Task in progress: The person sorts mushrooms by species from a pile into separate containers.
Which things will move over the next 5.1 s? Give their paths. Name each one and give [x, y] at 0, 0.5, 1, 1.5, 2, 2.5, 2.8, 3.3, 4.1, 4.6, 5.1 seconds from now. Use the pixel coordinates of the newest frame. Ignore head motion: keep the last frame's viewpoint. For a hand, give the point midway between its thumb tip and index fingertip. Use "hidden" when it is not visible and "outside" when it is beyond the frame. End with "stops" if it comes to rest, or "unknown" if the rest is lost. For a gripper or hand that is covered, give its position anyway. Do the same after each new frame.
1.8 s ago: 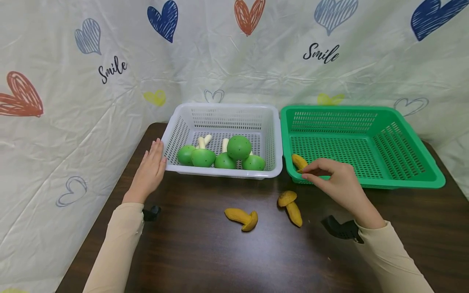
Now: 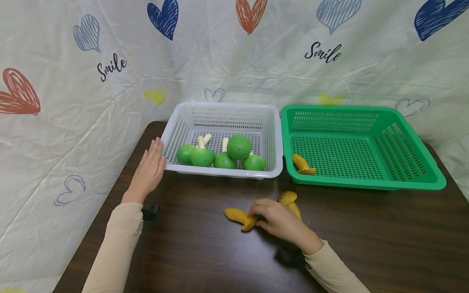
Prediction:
yellow-brown toy mushroom: [242, 217] [241, 217] [246, 215] [259, 206] [275, 195] [295, 182] [306, 176] [326, 167] [330, 160] [327, 160] [324, 162]
right hand: [259, 221] [258, 224] [261, 224] [274, 218] [289, 211] [312, 199] [323, 194] [337, 180] [344, 169] [339, 164] [337, 165]

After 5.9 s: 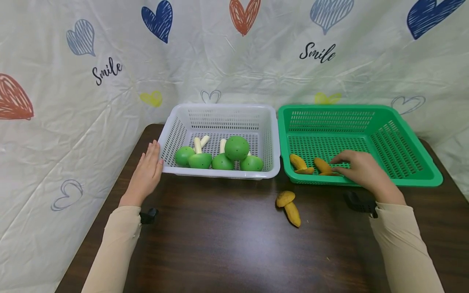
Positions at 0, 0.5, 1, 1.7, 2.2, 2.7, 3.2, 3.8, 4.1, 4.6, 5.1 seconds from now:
yellow-brown toy mushroom: [289, 208] [289, 208] [289, 208] [289, 208] [289, 208] [287, 207] [294, 207] [291, 207] [291, 204] [292, 201] [297, 200]
right hand: [339, 167] [340, 171] [338, 184] [316, 208] [302, 210] [295, 212] [304, 208] [292, 209] [294, 211] [296, 212] [306, 215]

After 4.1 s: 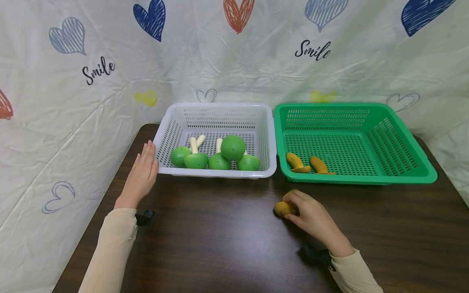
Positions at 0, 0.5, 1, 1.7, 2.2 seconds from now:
yellow-brown toy mushroom: [288, 203] [288, 200] [294, 200] [308, 177] [313, 152]
right hand: [291, 210] [293, 211] [303, 214] [318, 192] [322, 162]

